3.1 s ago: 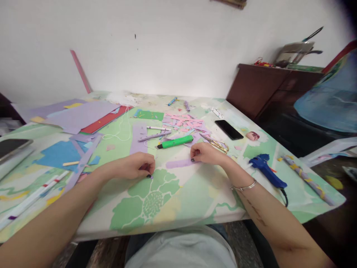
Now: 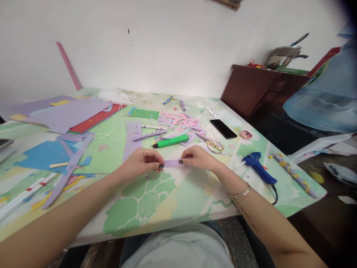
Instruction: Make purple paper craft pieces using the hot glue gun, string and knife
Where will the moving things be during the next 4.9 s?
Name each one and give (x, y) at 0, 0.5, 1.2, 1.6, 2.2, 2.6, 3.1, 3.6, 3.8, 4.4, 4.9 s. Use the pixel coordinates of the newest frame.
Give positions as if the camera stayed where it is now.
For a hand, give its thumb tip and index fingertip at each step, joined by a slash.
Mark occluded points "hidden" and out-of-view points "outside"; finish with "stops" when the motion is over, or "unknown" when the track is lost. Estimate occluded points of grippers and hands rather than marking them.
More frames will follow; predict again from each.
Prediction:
fringed purple paper strip: (173, 163) (181, 168) (183, 169) (171, 170) stops
blue hot glue gun: (257, 165) (257, 165) (256, 163) (258, 164) (253, 153) (247, 140) (241, 132) (236, 131) (235, 135) (214, 156) (210, 159)
short white string piece: hidden hidden hidden hidden hidden hidden (187, 159) (194, 154) (192, 155) (187, 156) (187, 159)
left hand: (164, 166)/(163, 165) (171, 166)/(171, 164) (187, 163)/(188, 161) (184, 163)/(187, 162) (184, 159)/(190, 162) (184, 158)/(189, 160) (185, 154)/(188, 156) (192, 151)/(197, 152) (190, 151)/(195, 156) (188, 152)/(191, 156) (187, 154)/(189, 158)
right hand: (181, 162)/(182, 165) (187, 157)/(195, 172) (251, 172)/(264, 167) (261, 172)/(268, 166) unknown

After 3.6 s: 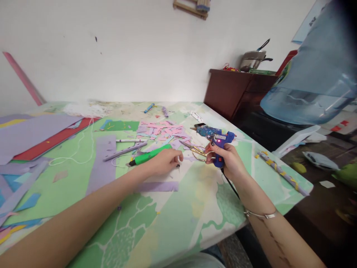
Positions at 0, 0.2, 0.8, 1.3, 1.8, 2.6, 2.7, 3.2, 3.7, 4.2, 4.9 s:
blue hot glue gun: (216, 138) (216, 142) (197, 169) (194, 173) (193, 174) (193, 174) (193, 174) (193, 174) (194, 175) stops
short white string piece: (178, 167) (176, 168) (170, 171) (170, 174) stops
left hand: (176, 163)/(181, 164) (174, 163)/(180, 169) (171, 165)/(175, 170) (170, 168)/(172, 172) (170, 169)/(171, 172) (169, 168)/(170, 172) (169, 168)/(170, 172) (169, 168)/(170, 172) stops
right hand: (210, 145)/(209, 148) (209, 152)/(206, 156) (196, 180)/(192, 172) (193, 183)/(189, 173) (192, 183)/(187, 173) (192, 183)/(186, 172) (192, 184)/(187, 172) (192, 183)/(186, 172) (194, 185)/(190, 178) (194, 186)/(189, 177) (195, 188)/(188, 178)

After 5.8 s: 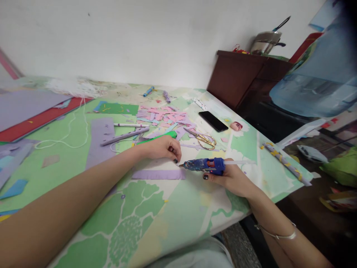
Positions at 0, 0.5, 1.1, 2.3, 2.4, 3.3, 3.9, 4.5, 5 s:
fringed purple paper strip: (158, 174) (158, 174) (158, 174) (158, 174) (158, 174) (161, 174) (172, 156) (173, 164) (204, 159)
blue hot glue gun: (206, 165) (208, 166) (211, 166) (234, 164) (235, 164) (249, 166) stops
short white string piece: (177, 165) (177, 165) (178, 165) (179, 163) (179, 163) (172, 162) (168, 168) (161, 176) (161, 172)
left hand: (177, 159)/(179, 163) (177, 159)/(179, 163) (177, 160)/(180, 164) (177, 159)/(180, 162) (178, 160)/(180, 161) (172, 159)/(173, 160) (156, 170)/(158, 172) (156, 174)/(159, 177) (155, 172)/(157, 174)
right hand: (204, 176)/(198, 168) (206, 176)/(201, 168) (208, 176)/(203, 169) (241, 171)/(242, 158) (242, 171)/(242, 159) (186, 176)/(184, 170) (188, 163)/(193, 165) (187, 156)/(197, 160) (207, 134)/(206, 132)

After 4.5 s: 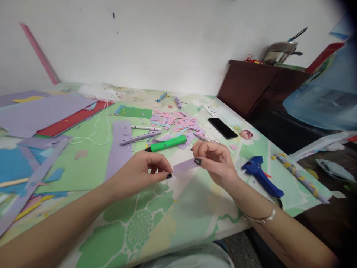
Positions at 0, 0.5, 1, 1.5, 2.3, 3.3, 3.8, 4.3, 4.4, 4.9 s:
fringed purple paper strip: (185, 166) (214, 163) (245, 138) (186, 181) (185, 182) (198, 170) (200, 172) (187, 177) (186, 175) (177, 178)
short white string piece: (173, 176) (172, 172) (170, 171) (170, 170) (171, 172) (166, 170) (162, 174) (160, 179) (159, 180) (162, 181)
left hand: (169, 174)/(171, 177) (167, 171)/(169, 174) (167, 170)/(170, 170) (166, 169)/(171, 170) (171, 173)/(174, 174) (169, 175)/(171, 176) (166, 177)/(169, 175) (161, 181)/(168, 185) stops
right hand: (198, 159)/(207, 164) (217, 141)/(216, 139) (251, 125)/(258, 122) (179, 175)/(176, 175) (179, 175)/(177, 176) (192, 166)/(188, 158) (193, 168)/(194, 168) (183, 176)/(181, 178) (185, 177)/(180, 178) (177, 177)/(170, 180)

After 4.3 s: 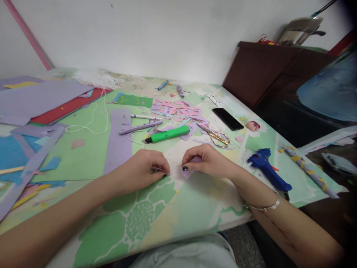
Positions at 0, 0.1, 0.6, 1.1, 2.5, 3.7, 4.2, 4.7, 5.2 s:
fringed purple paper strip: (190, 168) (189, 167) (179, 170) (181, 173) (190, 175) hidden hidden (194, 177) (198, 169)
short white string piece: (161, 170) (160, 171) (164, 172) (167, 173) (169, 175) (174, 175) stops
left hand: (163, 173)/(170, 176) (162, 173)/(169, 179) (163, 173)/(170, 178) (162, 173)/(168, 176) (167, 174)/(169, 170) (168, 175)/(172, 175) (168, 173)/(173, 175) (168, 173)/(174, 174) (169, 173)/(176, 167)
right hand: (186, 168)/(183, 169) (187, 168)/(182, 169) (179, 169)/(172, 171) (182, 174)/(173, 174) (183, 177)/(169, 178) (188, 184)/(180, 184) (189, 183)/(181, 185) (196, 178)/(182, 174) (198, 168)/(192, 170)

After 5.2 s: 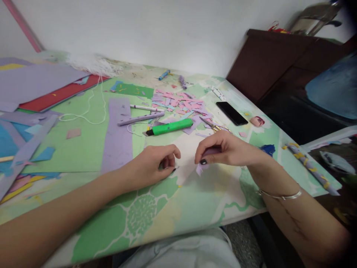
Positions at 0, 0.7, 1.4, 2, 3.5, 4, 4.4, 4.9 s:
fringed purple paper strip: (203, 164) (211, 166) (191, 167) (196, 166) (187, 160) stops
left hand: (171, 167)/(179, 161) (171, 167)/(187, 133) (171, 169)/(187, 138) (172, 169)/(189, 147) (175, 177)/(179, 183) (174, 177)/(179, 183) (173, 178)/(184, 182) (171, 179)/(183, 184)
right hand: (203, 163)/(197, 164) (203, 159)/(188, 149) (189, 160)/(183, 162) (191, 172)/(186, 168) (187, 167)/(180, 171) stops

